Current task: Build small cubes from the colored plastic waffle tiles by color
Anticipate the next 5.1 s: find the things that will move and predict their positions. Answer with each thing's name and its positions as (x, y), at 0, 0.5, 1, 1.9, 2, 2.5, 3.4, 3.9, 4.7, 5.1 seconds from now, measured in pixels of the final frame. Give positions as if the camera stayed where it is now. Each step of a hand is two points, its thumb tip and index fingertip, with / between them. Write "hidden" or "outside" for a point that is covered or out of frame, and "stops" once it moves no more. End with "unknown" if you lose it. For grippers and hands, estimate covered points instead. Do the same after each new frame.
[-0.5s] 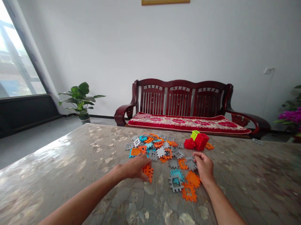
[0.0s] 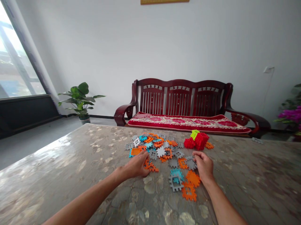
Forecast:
orange triangle tile: (152, 167) (157, 164) (157, 164) (157, 164) (157, 164) (165, 164) hidden hidden hidden hidden
blue square frame tile: hidden (148, 157) (148, 157) (149, 161) (148, 161) (158, 163) (154, 145) (151, 140) stops
left hand: (147, 171)/(147, 163) (146, 163)/(147, 157) (150, 140)/(150, 135) (144, 164)/(145, 164) (144, 163)/(146, 163) (154, 169)/(155, 167) (151, 151)/(151, 150) (143, 140)/(143, 134) (130, 147)/(126, 145) (131, 149)/(128, 145)
right hand: (196, 155)/(193, 153) (195, 155)/(193, 153) (196, 155)/(193, 153) (196, 155)/(193, 153) (196, 155)/(193, 154) (195, 156)/(193, 153) (195, 155)/(193, 153) (194, 155)/(191, 153) (187, 163)/(187, 155) (187, 164)/(189, 160)

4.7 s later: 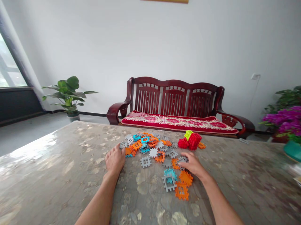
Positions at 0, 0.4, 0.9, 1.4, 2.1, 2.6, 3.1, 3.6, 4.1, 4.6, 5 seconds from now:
solid orange tile: (186, 178) (186, 178) (186, 178) (186, 178) (186, 178) (186, 178) (183, 182) (176, 177) (168, 172) (163, 176) (162, 174)
gray square frame tile: (169, 182) (169, 182) (169, 182) (169, 182) (169, 182) (169, 182) (169, 182) (169, 182) (169, 182) (159, 194) (158, 191)
solid blue tile: (171, 175) (171, 175) (171, 175) (171, 175) (171, 175) (171, 175) (171, 175) (171, 175) (162, 173) (162, 176) (162, 178)
orange waffle tile: (176, 164) (176, 164) (175, 165) (177, 160) (163, 142) stops
solid gray tile: (182, 162) (184, 165) (182, 164) (186, 164) (170, 148) hidden hidden hidden hidden hidden hidden
right hand: (180, 163)/(181, 155) (180, 164)/(182, 160) (179, 169)/(181, 162) (179, 161)/(179, 157) (167, 141)/(167, 140) (179, 153)/(178, 148) (185, 203)/(176, 173) unknown

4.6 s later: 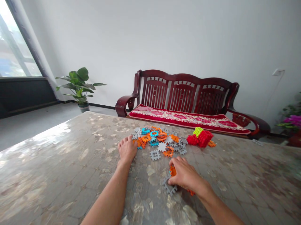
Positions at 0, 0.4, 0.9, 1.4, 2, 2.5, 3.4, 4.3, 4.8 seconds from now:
orange square frame tile: (191, 191) (191, 191) (191, 191) (191, 191) (187, 166) (176, 141) stops
solid orange tile: (173, 170) (172, 168) (172, 132) (170, 135) stops
gray square frame tile: (170, 186) (169, 183) (170, 140) hidden hidden hidden hidden hidden hidden
right hand: (172, 183)/(171, 168) (175, 178)/(172, 169) (170, 137)/(170, 133) (179, 157)/(180, 149) (189, 172)/(183, 160) (187, 141)/(186, 139) (195, 154)/(192, 154) stops

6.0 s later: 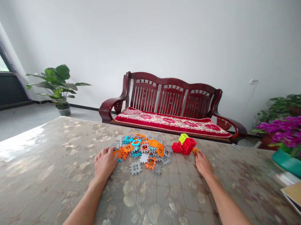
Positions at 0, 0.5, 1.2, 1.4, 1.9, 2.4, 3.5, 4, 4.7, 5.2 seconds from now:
large red waffle cube: (189, 146) (189, 146) (189, 146) (189, 146) (192, 146) (197, 146) (197, 143) stops
orange four-hole tile: (196, 151) (188, 169) stops
right hand: (198, 157)/(196, 152) (192, 173)/(190, 167) (183, 152)/(198, 145) (184, 152)/(198, 146) (187, 151)/(198, 146) (192, 150)/(202, 147) (192, 147)/(202, 145) (194, 156)/(200, 149) (176, 153)/(182, 141) (176, 152)/(180, 141)

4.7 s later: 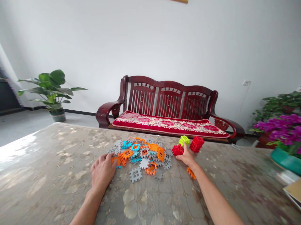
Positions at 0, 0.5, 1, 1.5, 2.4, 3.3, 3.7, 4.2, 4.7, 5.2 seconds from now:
small red waffle cube: (178, 150) (178, 150) (193, 155) (201, 154) stops
orange four-hole tile: (191, 173) (191, 173) (191, 173) (191, 173) (191, 173) (178, 153) (180, 152) (178, 150) stops
orange square frame tile: (161, 154) (161, 154) (161, 154) (161, 154) (161, 154) (161, 154) (161, 154) (161, 154) (163, 156) (182, 153)
right hand: (177, 157)/(182, 143) (177, 155)/(180, 144) (191, 158)/(197, 149) (197, 156)/(207, 150) (201, 170)/(200, 167) (181, 158)/(175, 152) (181, 155)/(180, 151) (180, 154)/(177, 149) (160, 159)/(160, 151) (182, 152)/(184, 147)

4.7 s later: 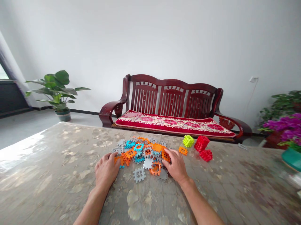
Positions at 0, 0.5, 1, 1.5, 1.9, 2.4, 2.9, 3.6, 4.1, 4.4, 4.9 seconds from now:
orange four-hole tile: (183, 151) (183, 151) (183, 151) (182, 151) (183, 151) (188, 153) stops
orange square frame tile: (166, 156) (186, 153) (188, 150) (183, 149) (183, 150) (188, 152) stops
orange open-center tile: hidden (164, 150) (164, 150) (164, 150) (164, 150) (164, 150) (164, 150) (164, 150) (164, 152) (168, 151) (174, 153)
right hand: (164, 159)/(164, 151) (186, 152)/(188, 146) (185, 152)/(190, 145) (183, 152)/(185, 145) (185, 153)/(183, 148) (189, 155)/(188, 148) (186, 152)/(188, 148) (168, 156)/(164, 148) (169, 158)/(165, 157) (174, 153)/(171, 151) (176, 153)/(177, 149)

